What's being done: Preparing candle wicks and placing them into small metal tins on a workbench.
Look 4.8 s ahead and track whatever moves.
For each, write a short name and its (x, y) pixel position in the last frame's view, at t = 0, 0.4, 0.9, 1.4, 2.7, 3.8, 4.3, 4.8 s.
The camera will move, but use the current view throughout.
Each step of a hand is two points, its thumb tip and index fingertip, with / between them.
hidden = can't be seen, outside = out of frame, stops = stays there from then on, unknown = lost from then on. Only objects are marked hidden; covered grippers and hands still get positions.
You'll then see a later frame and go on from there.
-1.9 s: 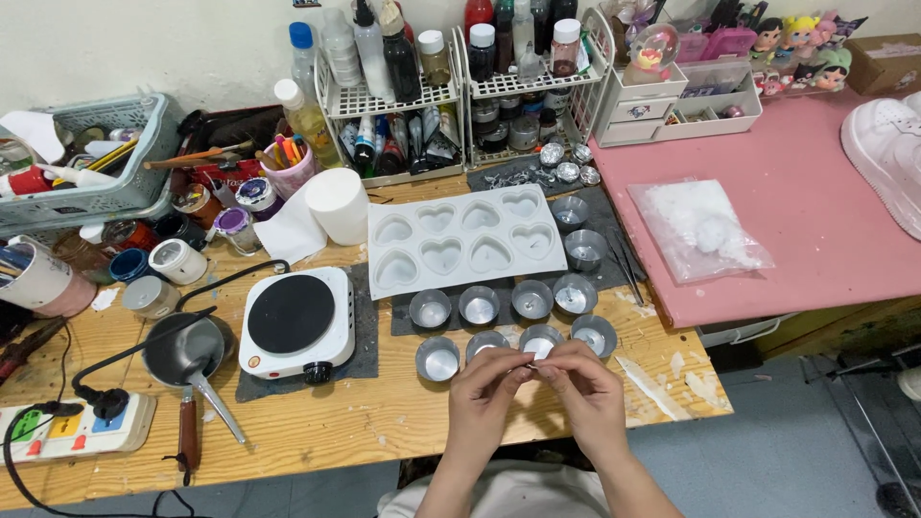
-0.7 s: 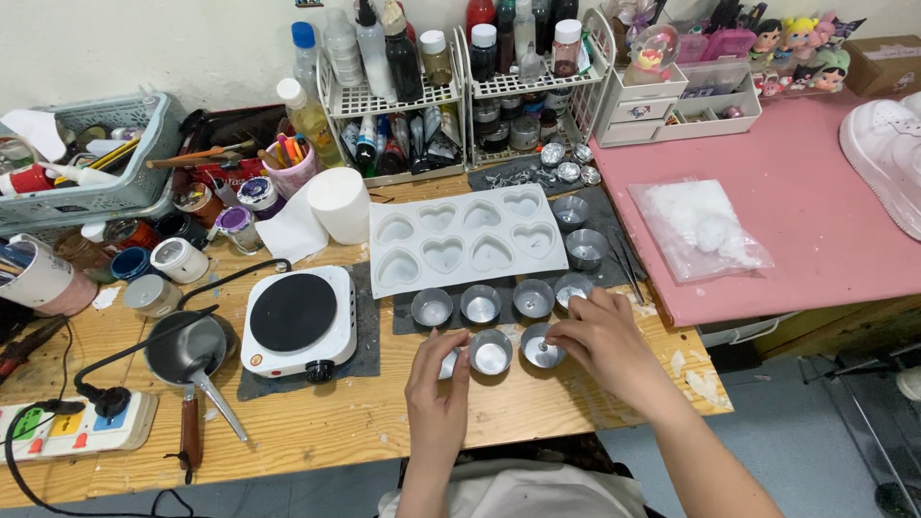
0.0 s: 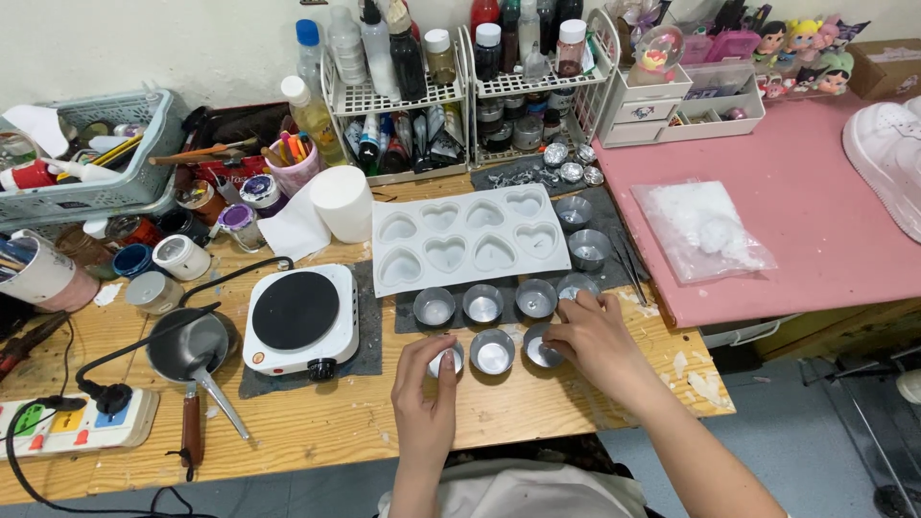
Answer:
short white wick with metal base: hidden hidden hidden hidden hidden (555, 216) (526, 308) (486, 306)
left hand: (452, 356)/(452, 342) (449, 354)/(450, 340) (519, 243)/(514, 244) (500, 194)/(502, 184) (511, 196)/(511, 193) (551, 217)/(552, 204) (511, 321)/(520, 294) (436, 363)/(435, 344)
right hand: (552, 350)/(550, 342) (563, 346)/(560, 335) (614, 194)/(617, 185) (559, 183)/(553, 172) (530, 183)/(532, 178) (569, 223)/(571, 211) (551, 315)/(545, 308) (490, 310)/(489, 304)

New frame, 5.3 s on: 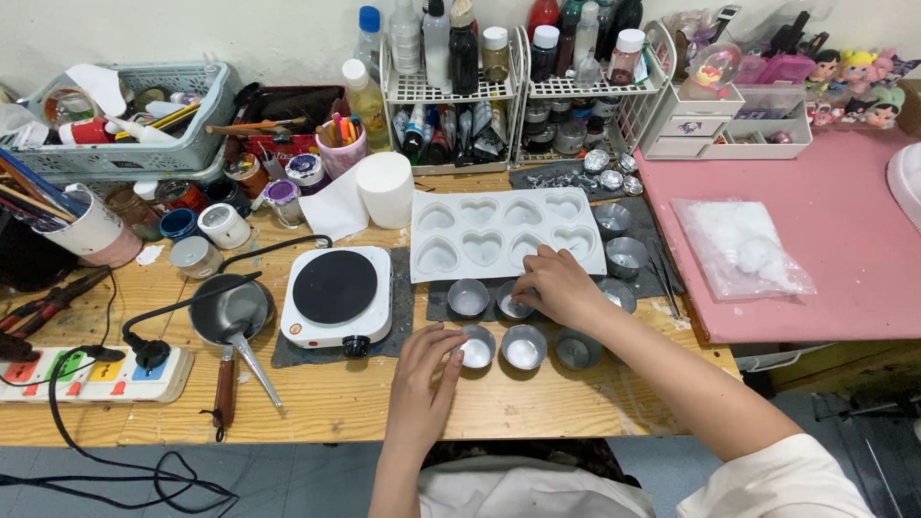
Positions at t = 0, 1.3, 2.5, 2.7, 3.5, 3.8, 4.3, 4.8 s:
short white wick with metal base: (514, 301) (514, 324) stops
left hand: (461, 355)/(463, 340) (519, 196)/(519, 189) (531, 202)/(521, 203) (530, 202)/(519, 203) (534, 202)/(525, 201) (536, 203)/(520, 201) (529, 208)/(524, 208) (531, 208)/(526, 201)
right hand: (521, 303)/(520, 297) (566, 178)/(565, 169) (545, 181)/(547, 175) (546, 180)/(546, 172) (567, 174)/(566, 167) (577, 174)/(578, 166) (551, 188)/(555, 185) (573, 172)/(576, 169)

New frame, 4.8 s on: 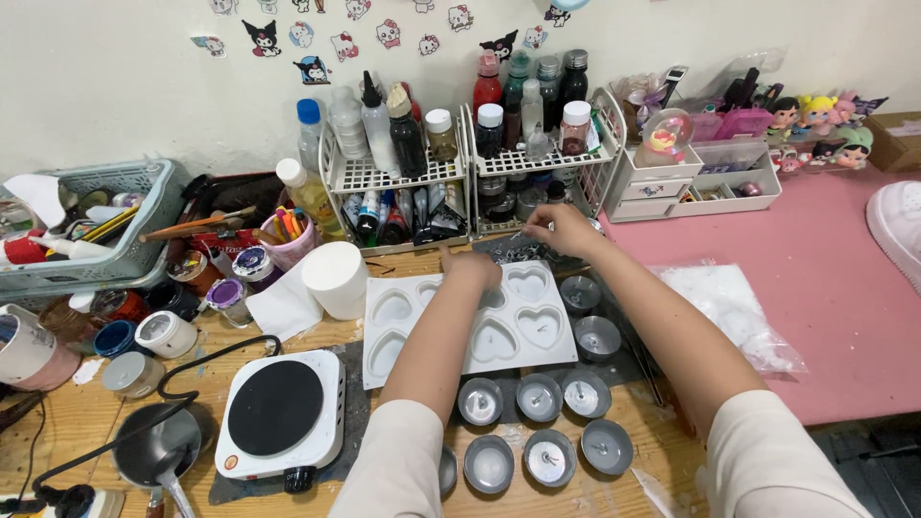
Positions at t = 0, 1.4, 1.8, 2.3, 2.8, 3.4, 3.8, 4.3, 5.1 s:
short white wick with metal base: hidden outside outside outside outside outside (504, 503) outside (407, 430)
short white wick with metal base: hidden outside outside outside outside (439, 498) (431, 488) (424, 513) outside
left hand: (487, 272)/(484, 263) outside outside outside outside outside/(459, 503) (486, 506)/(444, 494) outside/(436, 515) outside
right hand: (526, 233)/(530, 229) outside outside outside outside outside/(534, 516) (524, 514)/(521, 499) outside/(517, 511) (420, 430)/(420, 421)

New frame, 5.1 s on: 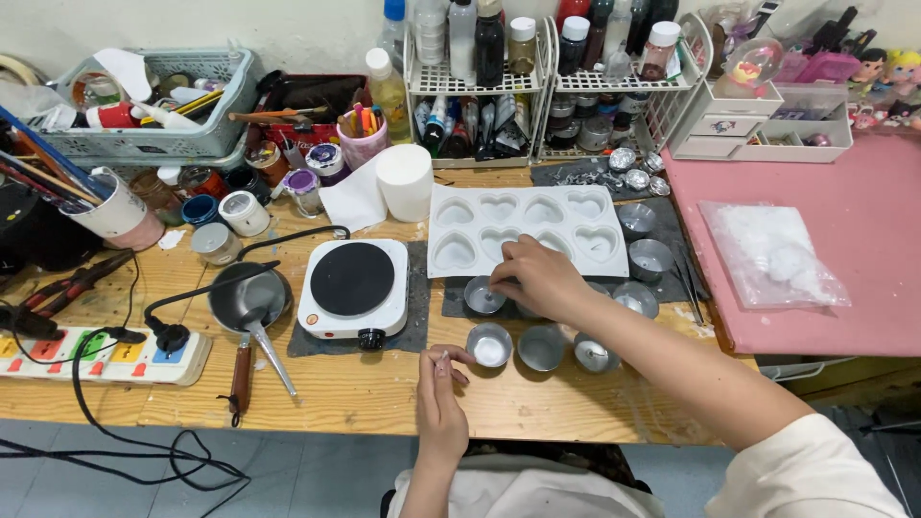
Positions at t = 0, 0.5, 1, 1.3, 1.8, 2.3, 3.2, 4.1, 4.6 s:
short white wick with metal base: (443, 358) (442, 358) (444, 359) (454, 353) (543, 359) (556, 367) (531, 359) (489, 339) (489, 339)
left hand: (440, 358)/(460, 361) (438, 360)/(458, 362) (439, 360)/(460, 362) (447, 359)/(464, 361) (543, 367)/(536, 352) (558, 377)/(551, 358) (507, 370)/(500, 342) (443, 359)/(455, 348) (439, 359)/(456, 347)
right hand: (497, 292)/(498, 285) (491, 293)/(491, 289) (491, 295)/(490, 289) (494, 277)/(498, 269) (562, 360)/(548, 344) (574, 367)/(570, 357) (544, 357)/(541, 346) (496, 346)/(498, 340) (498, 346)/(499, 339)

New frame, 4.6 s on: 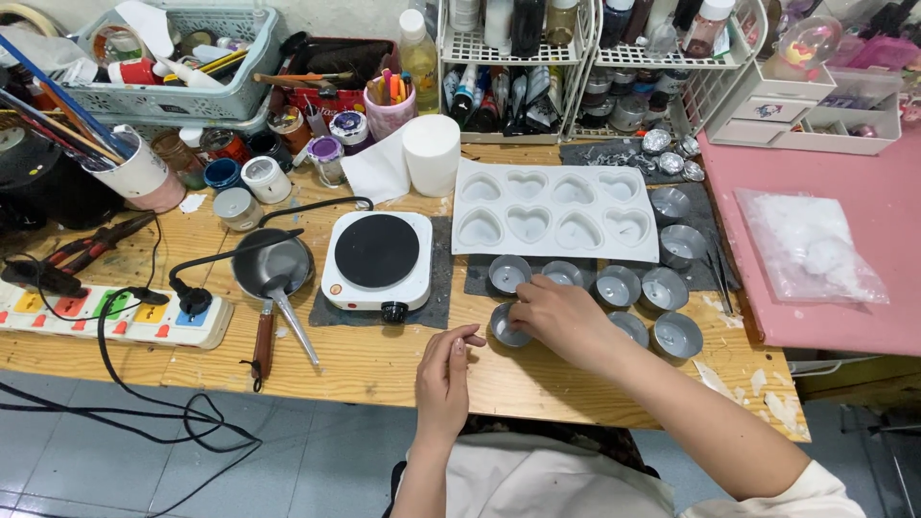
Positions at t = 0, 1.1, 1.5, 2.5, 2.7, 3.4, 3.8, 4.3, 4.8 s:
left hand: (460, 340)/(477, 329) (500, 363)/(497, 356) (477, 345)/(480, 342) (499, 343)/(496, 333) (503, 344)/(499, 332) (612, 202)/(601, 200) (589, 174)/(591, 173) (558, 162)/(557, 163) (568, 167)/(565, 166)
right hand: (519, 331)/(521, 324) (811, 390)/(774, 413) (792, 359)/(783, 353) (731, 339)/(742, 318) (758, 300)/(767, 285) (677, 186)/(676, 174) (643, 172)/(637, 158) (614, 159)/(612, 146) (600, 146)/(602, 143)

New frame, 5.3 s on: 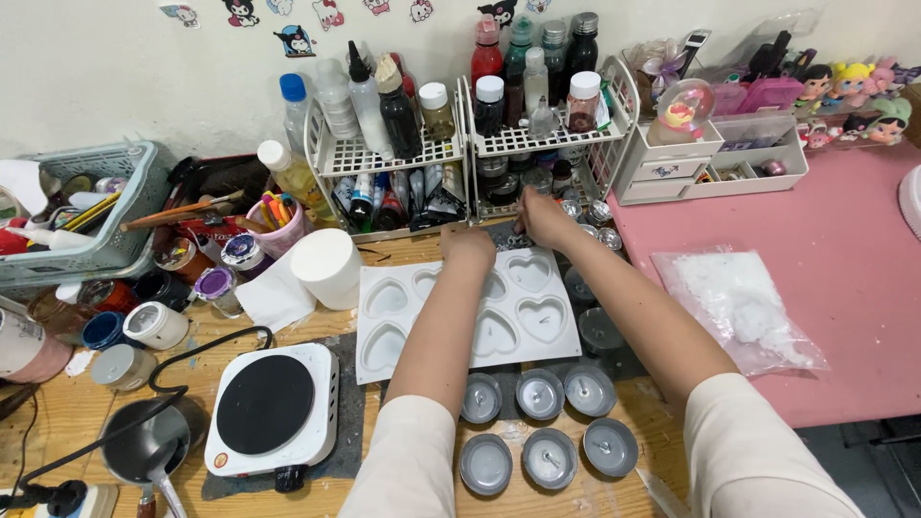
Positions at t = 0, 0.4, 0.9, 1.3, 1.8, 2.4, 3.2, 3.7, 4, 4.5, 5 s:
short white wick with metal base: hidden (514, 218) (529, 433) outside outside outside outside outside outside outside outside
left hand: (479, 250)/(478, 243) (485, 241)/(488, 238) (522, 464)/(517, 417) outside outside outside outside outside outside outside outside
right hand: (523, 214)/(523, 209) (525, 220)/(527, 218) (552, 434)/(554, 424) outside/(553, 517) outside outside outside outside outside outside outside

